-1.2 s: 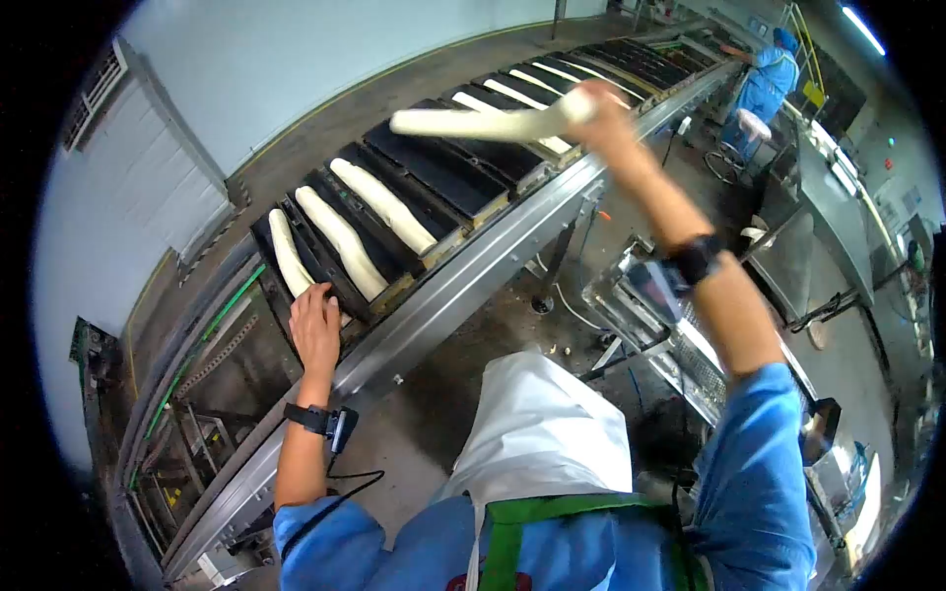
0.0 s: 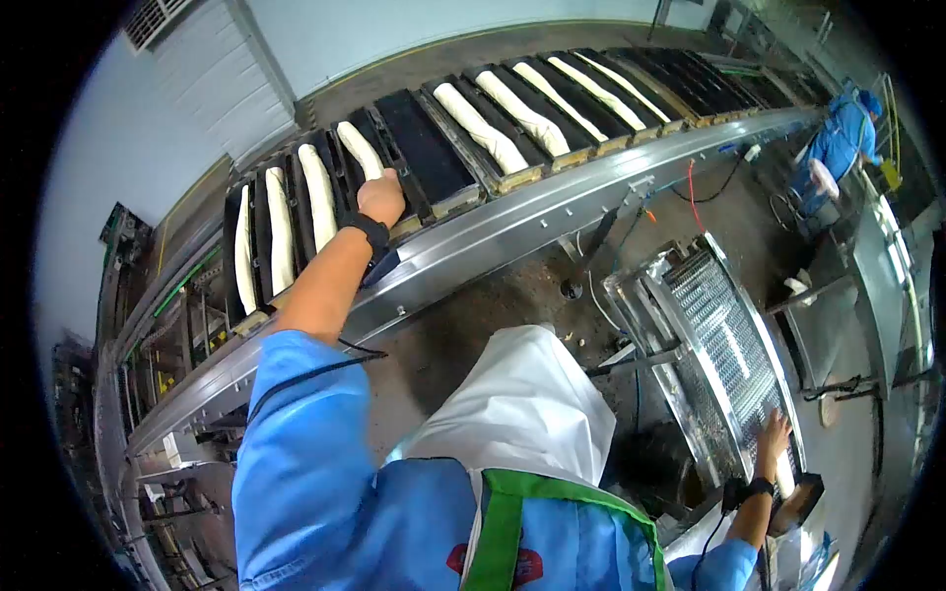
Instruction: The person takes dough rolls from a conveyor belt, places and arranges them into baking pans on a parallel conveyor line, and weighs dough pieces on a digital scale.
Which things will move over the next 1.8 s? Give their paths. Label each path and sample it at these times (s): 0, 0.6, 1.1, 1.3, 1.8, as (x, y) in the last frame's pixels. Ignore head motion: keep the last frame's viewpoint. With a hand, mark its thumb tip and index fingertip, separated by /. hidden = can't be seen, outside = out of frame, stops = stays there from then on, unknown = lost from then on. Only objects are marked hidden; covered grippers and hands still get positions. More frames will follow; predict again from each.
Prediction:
long white dough roll: (367, 160) (378, 155) (374, 164) (385, 150) (377, 147)
long white dough roll: (783, 470) (819, 222) (420, 138) (424, 145) (405, 149)
left hand: (396, 198)/(387, 179) (402, 196)/(392, 174) (387, 193)/(373, 177) (409, 173)/(409, 160) (406, 188)/(406, 156)
right hand: (772, 427)/(778, 409) (877, 216)/(881, 195) (504, 164)/(475, 156) (591, 181)/(566, 166) (766, 269)/(763, 247)

